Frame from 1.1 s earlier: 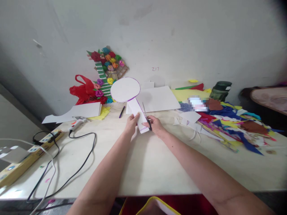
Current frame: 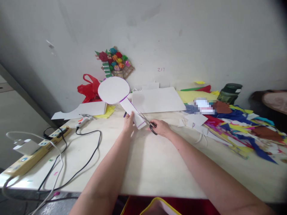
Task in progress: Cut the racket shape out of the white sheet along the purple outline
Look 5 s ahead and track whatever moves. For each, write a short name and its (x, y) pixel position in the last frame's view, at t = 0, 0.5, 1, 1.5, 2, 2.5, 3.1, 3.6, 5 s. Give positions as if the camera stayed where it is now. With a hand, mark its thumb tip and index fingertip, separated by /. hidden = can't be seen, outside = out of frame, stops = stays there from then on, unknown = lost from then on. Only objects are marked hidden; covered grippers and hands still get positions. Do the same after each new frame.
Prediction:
white racket-shaped cutout with purple outline: (118, 94) (116, 99) (117, 100) (118, 98) (119, 98) (120, 99) (120, 99) (122, 99) (124, 98)
right hand: (149, 129)/(150, 125) (149, 129)/(151, 127) (148, 130)/(150, 128) (145, 131)/(149, 130) (143, 132)/(148, 127) (143, 131)/(147, 126) (143, 131)/(147, 127) (143, 130)/(148, 129) (143, 128)/(147, 128)

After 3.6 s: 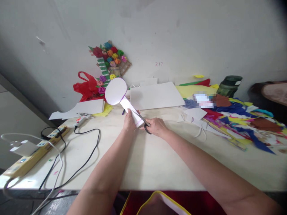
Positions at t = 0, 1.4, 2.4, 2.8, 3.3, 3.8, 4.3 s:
white racket-shaped cutout with purple outline: (119, 96) (121, 95) (126, 95) (127, 94) (125, 95) (126, 98) (126, 98)
left hand: (129, 108)/(134, 110) (131, 109)/(136, 110) (135, 109)/(139, 110) (137, 109)/(140, 110) (134, 108)/(139, 108) stops

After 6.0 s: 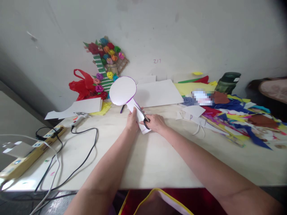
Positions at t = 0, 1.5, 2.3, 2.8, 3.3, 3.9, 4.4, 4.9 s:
white racket-shaped cutout with purple outline: (126, 96) (121, 99) stops

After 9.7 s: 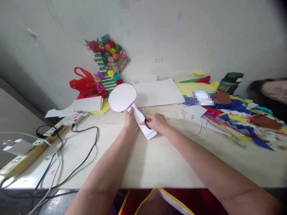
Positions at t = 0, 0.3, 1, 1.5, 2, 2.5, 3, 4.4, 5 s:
white racket-shaped cutout with purple outline: (126, 102) (126, 101) (127, 102) (127, 102) (128, 102) (128, 102) (127, 102) (129, 96) (132, 94)
black-handled scissors: (145, 117) (145, 117) (145, 117) (145, 117) (145, 117) (145, 117) (146, 116) (149, 115) (150, 113)
right hand: (142, 122)/(147, 121) (142, 121)/(147, 121) (141, 121)/(147, 121) (142, 121)/(147, 121) (142, 120)/(148, 121) (142, 120)/(147, 120) (143, 119)/(147, 119) (144, 115)/(147, 115) (142, 118)/(149, 112)

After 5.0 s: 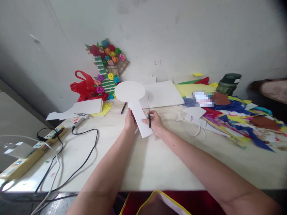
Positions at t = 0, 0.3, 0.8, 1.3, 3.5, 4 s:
white racket-shaped cutout with purple outline: (131, 96) (136, 91) (128, 92) (125, 91) (124, 95) (124, 93)
black-handled scissors: (149, 115) (152, 112) (157, 110) (151, 115) (149, 116) (151, 115)
left hand: (131, 107)/(138, 108) (141, 110)/(143, 110) (138, 109)/(138, 110) (136, 108)/(136, 108) (132, 107)/(133, 111) (134, 108)/(131, 109)
right hand: (141, 119)/(148, 114) (145, 117)/(151, 112) (151, 111)/(154, 111) (145, 121)/(148, 117) (145, 119)/(148, 118) (145, 119)/(148, 114)

